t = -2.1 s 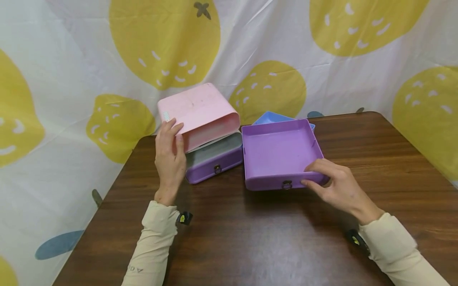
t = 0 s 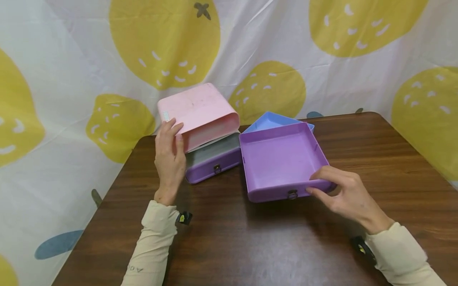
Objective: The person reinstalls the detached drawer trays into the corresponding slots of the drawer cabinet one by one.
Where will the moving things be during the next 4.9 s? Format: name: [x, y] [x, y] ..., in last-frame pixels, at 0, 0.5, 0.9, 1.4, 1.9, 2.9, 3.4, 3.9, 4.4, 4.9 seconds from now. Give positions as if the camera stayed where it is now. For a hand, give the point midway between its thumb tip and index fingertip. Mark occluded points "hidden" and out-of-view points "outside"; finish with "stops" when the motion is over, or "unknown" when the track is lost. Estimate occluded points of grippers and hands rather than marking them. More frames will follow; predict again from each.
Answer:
purple drawer tray: [283, 161] [274, 165] [266, 169] [255, 175] [251, 175] [240, 176] [237, 178] [233, 179] [230, 179] [229, 178]
right hand: [307, 186] [297, 188] [292, 191] [281, 195] [277, 195] [267, 196] [265, 197] [260, 197] [257, 197] [256, 196]

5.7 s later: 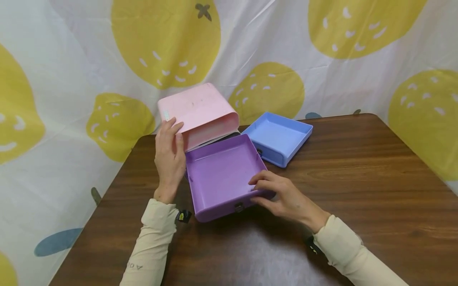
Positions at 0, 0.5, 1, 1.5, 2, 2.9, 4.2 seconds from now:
purple drawer tray: [227, 176] [224, 177] [222, 177] [221, 175] [221, 173] [222, 170] [220, 167]
right hand: [253, 195] [250, 195] [249, 193] [248, 191] [250, 186] [252, 183] [248, 171]

